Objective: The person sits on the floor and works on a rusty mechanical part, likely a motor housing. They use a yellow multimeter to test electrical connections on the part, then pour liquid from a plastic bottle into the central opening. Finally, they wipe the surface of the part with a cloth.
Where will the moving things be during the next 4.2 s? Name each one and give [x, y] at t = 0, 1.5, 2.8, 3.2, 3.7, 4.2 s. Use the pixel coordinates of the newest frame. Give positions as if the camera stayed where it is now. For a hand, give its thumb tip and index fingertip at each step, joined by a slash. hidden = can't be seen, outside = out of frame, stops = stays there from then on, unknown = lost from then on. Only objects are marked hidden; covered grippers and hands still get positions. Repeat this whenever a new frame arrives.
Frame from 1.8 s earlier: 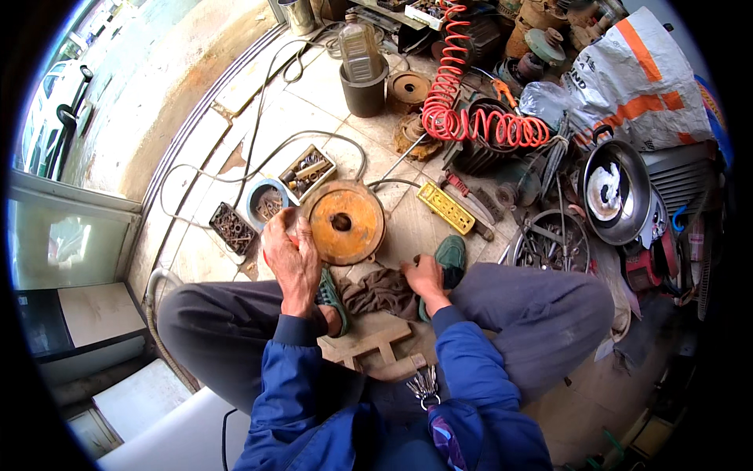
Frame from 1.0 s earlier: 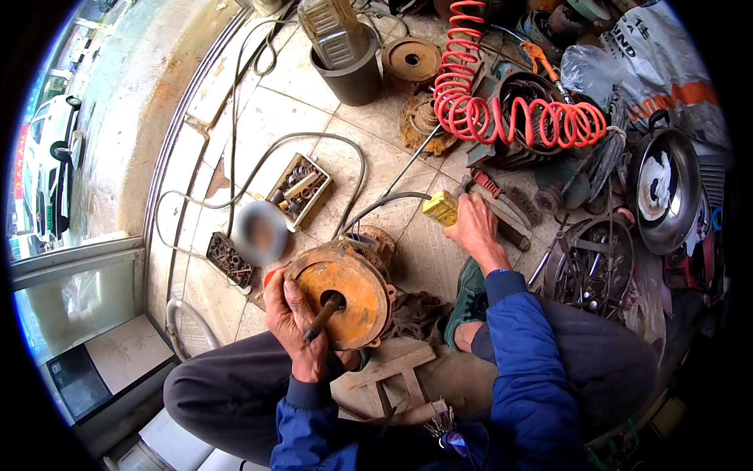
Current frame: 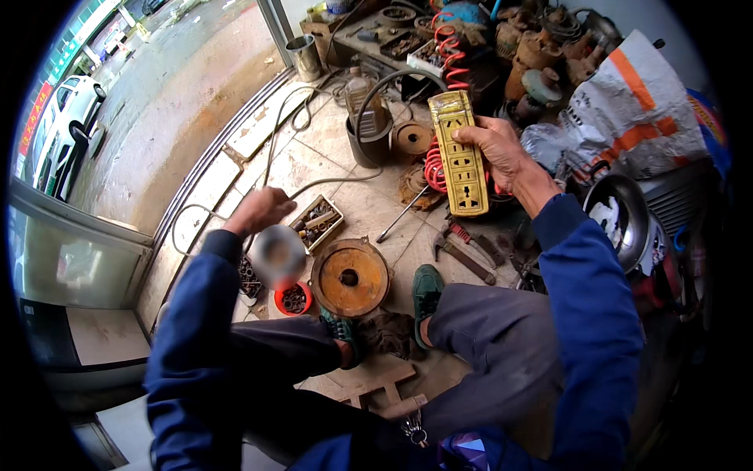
yellow power strip with black cord: [459, 154] [383, 203] [377, 210] stops
left hand: [290, 207]/[285, 209] [372, 250]/[372, 256] stops
right hand: [454, 132]/[445, 129] [400, 214]/[404, 199] [389, 226]/[395, 212] stops

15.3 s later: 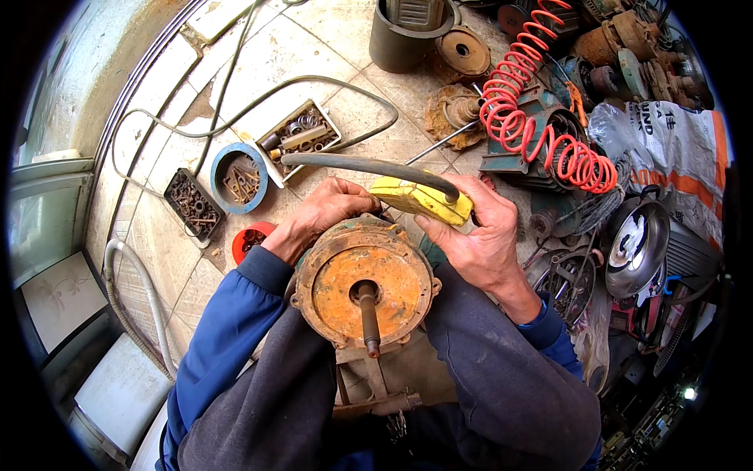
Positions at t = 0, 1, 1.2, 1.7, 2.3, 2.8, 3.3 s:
yellow power strip with black cord: [421, 199] [421, 199] [421, 199] [420, 199] [420, 199] [420, 200] [440, 176]

